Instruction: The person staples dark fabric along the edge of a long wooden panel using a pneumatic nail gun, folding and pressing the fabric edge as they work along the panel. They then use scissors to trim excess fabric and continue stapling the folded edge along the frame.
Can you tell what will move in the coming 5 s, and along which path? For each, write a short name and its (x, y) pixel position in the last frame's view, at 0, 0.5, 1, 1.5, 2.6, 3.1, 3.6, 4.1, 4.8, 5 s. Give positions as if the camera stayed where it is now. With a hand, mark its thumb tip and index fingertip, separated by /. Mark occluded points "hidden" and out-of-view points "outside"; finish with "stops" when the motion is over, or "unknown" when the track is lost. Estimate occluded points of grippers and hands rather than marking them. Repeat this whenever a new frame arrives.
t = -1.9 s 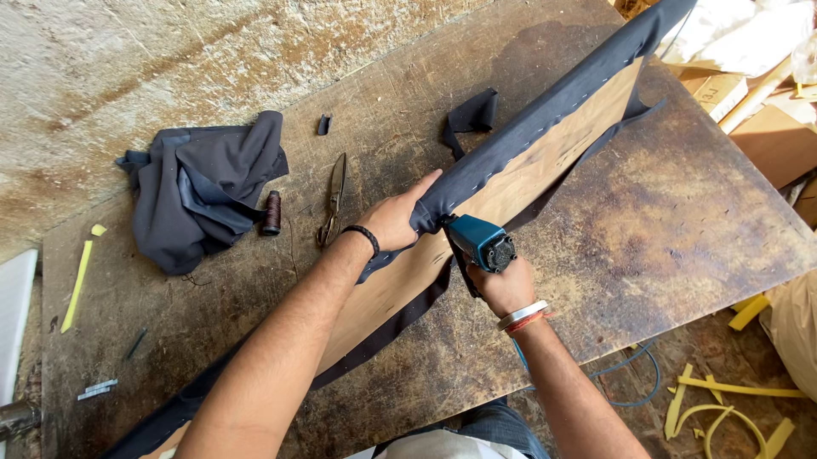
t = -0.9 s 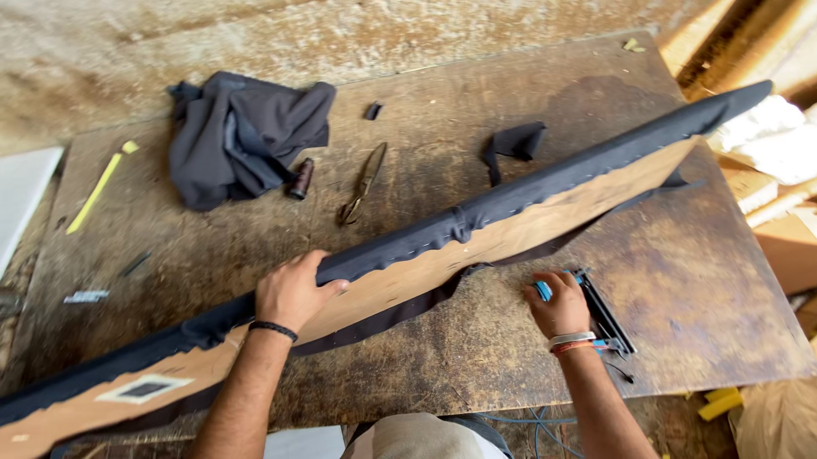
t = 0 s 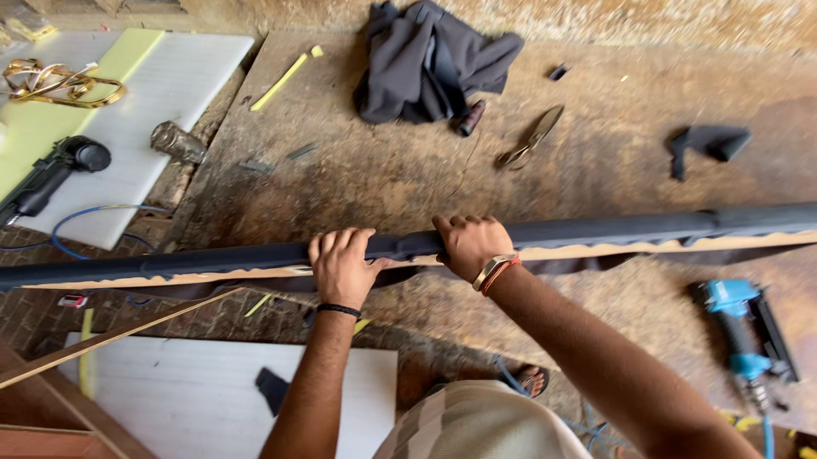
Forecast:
long wooden panel covered in dark fabric: (383, 255) (362, 229) (440, 257) (594, 250) (574, 233) (582, 210) (560, 227) (616, 226) (683, 229) (676, 227)
left hand: (386, 262)/(367, 232) (363, 235)/(336, 219) (458, 314)/(473, 298) (539, 287)/(522, 271) (544, 232)/(526, 189) (508, 222)/(482, 199) (444, 258)/(441, 218) (714, 213)/(715, 161) (714, 232)/(745, 182) (776, 202)/(769, 171)
right hand: (440, 258)/(444, 228) (432, 229)/(470, 208) (551, 275)/(625, 247) (737, 339)/(758, 331) (537, 259)/(524, 263) (539, 255)/(527, 262) (749, 177)/(742, 183) (739, 191)/(728, 187) outside outside

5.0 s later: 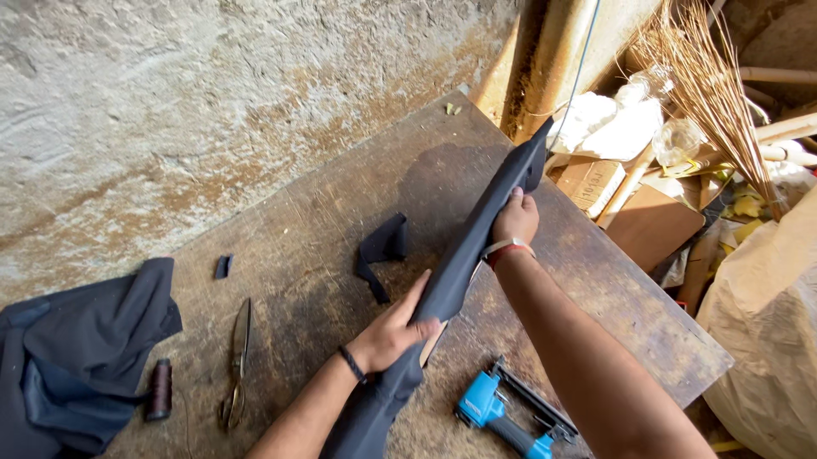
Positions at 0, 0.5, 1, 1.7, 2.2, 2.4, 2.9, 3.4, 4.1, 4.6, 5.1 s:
long wooden panel covered in dark fabric: (408, 357) (428, 310) (424, 338) (415, 343) (402, 355) (397, 365) (391, 376) (376, 399) (407, 412) (396, 414) (387, 429)
blue pneumatic staple gun: (511, 413) (511, 413) (511, 413) (516, 356) (548, 214) (536, 229) (515, 256) (553, 336) (553, 336) (553, 336) (541, 311)
left hand: (438, 317)/(426, 266) (507, 192)/(498, 151) (490, 228)/(487, 172) (463, 228)/(474, 171) (458, 232)/(464, 172) (455, 235)/(462, 172) (453, 251)/(455, 181) (443, 301)/(432, 246) (547, 278)/(542, 226) (469, 292)/(471, 230) (451, 296)/(460, 232)
right hand: (517, 182)/(501, 194) (507, 191)/(495, 199) (488, 223)/(486, 230) (503, 376)/(516, 350) (526, 215)/(527, 214) (514, 234)/(519, 232) (500, 267)/(504, 254) (479, 283)/(468, 286) (516, 255)/(495, 255) (479, 266)/(478, 275) (518, 313)/(526, 297)

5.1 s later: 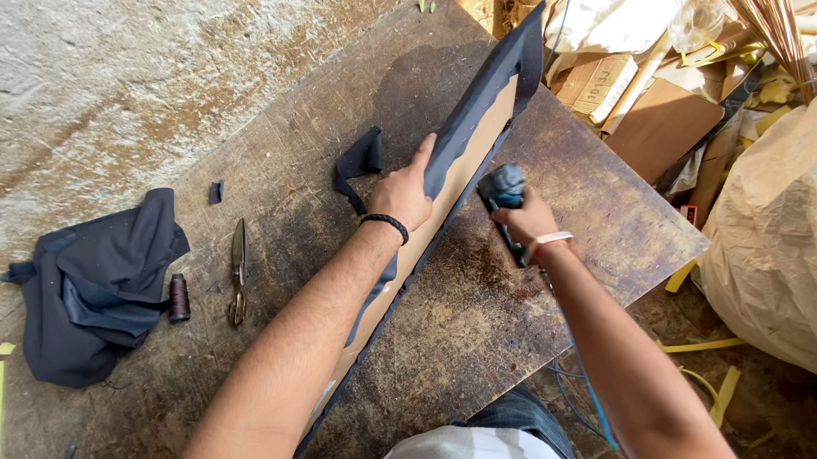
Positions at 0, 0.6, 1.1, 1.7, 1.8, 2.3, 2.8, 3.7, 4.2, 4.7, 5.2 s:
long wooden panel covered in dark fabric: (366, 319) (361, 324) (346, 332) (365, 344) (373, 350) (351, 342) (346, 345) (354, 340) (343, 345) (334, 358) (340, 364)
blue pneumatic staple gun: (508, 207) (483, 209) (481, 235) (495, 287) (495, 287) (495, 287) (495, 269) (444, 255) (433, 275) (425, 295) (523, 274)
left hand: (423, 200)/(428, 134) (417, 200)/(410, 139) (413, 236)/(402, 168) (416, 275)/(409, 223) (413, 257)/(420, 222) (414, 235)/(406, 182) (392, 246)/(392, 181) (380, 253)/(374, 199) (373, 263)/(379, 194) (383, 242)/(374, 207) (287, 442)/(268, 394)
right hand: (497, 217)/(507, 202) (470, 219)/(473, 208) (470, 248)/(483, 245) (468, 215)/(450, 220) (477, 217)/(462, 220) (443, 200)/(434, 210) (490, 287)/(502, 246) (449, 272)/(457, 260) (435, 295)/(445, 284) (428, 312)/(442, 304) (509, 287)/(522, 250)

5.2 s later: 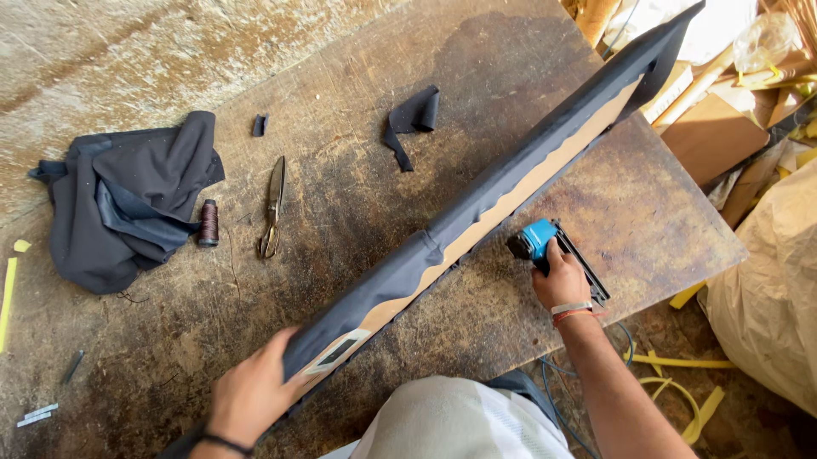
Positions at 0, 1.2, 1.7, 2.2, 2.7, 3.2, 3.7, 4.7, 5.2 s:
long wooden panel covered in dark fabric: (364, 312) (523, 181) (498, 179) (499, 168) (496, 167) (513, 158) (496, 165) (493, 172) (487, 173)
blue pneumatic staple gun: (554, 258) (545, 278) stops
left hand: (306, 375)/(291, 328) (498, 178)/(508, 155) (557, 114)/(556, 80) (502, 174)/(515, 110) (505, 121)/(502, 119) (535, 145)/(516, 129) (512, 127)/(509, 131) (518, 125)/(522, 131) (503, 123)/(511, 120)
right hand: (533, 270)/(553, 236) (602, 129)/(580, 130) (579, 115)/(558, 121) (562, 123)/(552, 128) (530, 122)/(519, 106) (521, 101)/(524, 105) (526, 135)/(514, 116) (529, 128)/(514, 122) (513, 117)/(505, 113)

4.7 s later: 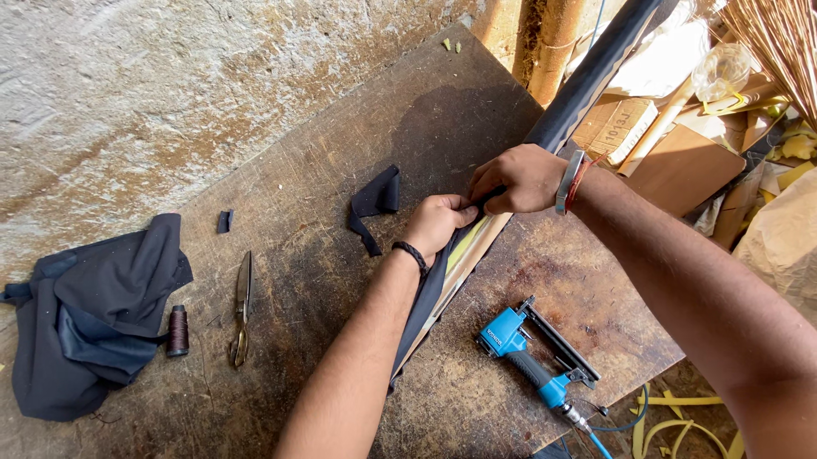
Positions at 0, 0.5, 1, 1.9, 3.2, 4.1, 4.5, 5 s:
left hand: (478, 205)/(484, 208) (461, 209)/(469, 203) (480, 217)/(468, 206) (476, 218)/(472, 215) (478, 220)/(483, 210) (474, 217)/(464, 209) (472, 211)/(458, 203) (452, 202)/(452, 207)
right hand: (487, 212)/(474, 204) (471, 201)/(463, 195) (487, 208)/(484, 197) (502, 234)/(484, 219) (485, 204)/(483, 201) (485, 202)/(474, 190) (480, 197)/(466, 186) (471, 182)/(462, 181)

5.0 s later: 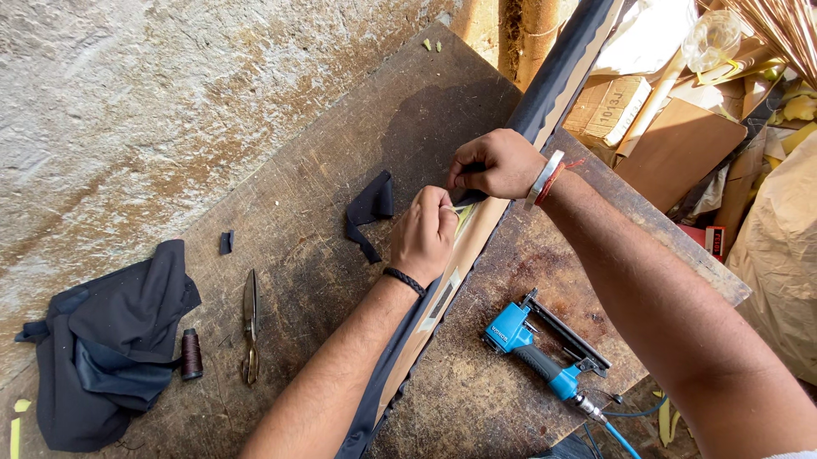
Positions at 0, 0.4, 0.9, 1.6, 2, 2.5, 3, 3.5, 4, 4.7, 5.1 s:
long wooden panel covered in dark fabric: (449, 261) (449, 251) (459, 252) (477, 264) (460, 260) (444, 268) (440, 282) (443, 271) (436, 276) (428, 282) (433, 322)
blue pneumatic staple gun: (544, 347) (544, 347) (544, 347) (544, 347) (544, 347) (544, 347) (541, 333) (554, 192) (531, 219) (528, 268) (560, 297)
left hand: (444, 203)/(444, 207) (482, 285)/(470, 282) (447, 273)/(432, 228) (467, 222)/(479, 201) (535, 179)/(534, 128) (466, 208)/(460, 143) (464, 211)/(456, 148) (460, 215)/(445, 164) (455, 216)/(440, 163) (444, 269)/(433, 194) (438, 350)/(424, 280)
right hand: (461, 181)/(452, 181) (457, 180)/(448, 179) (486, 199)/(522, 152) (545, 189)/(526, 194) (520, 180)/(505, 179) (484, 176)/(485, 185) (527, 339)/(537, 313) (533, 190)/(540, 180) (513, 225)/(516, 203) (513, 275)/(529, 259) (481, 261)/(462, 279)

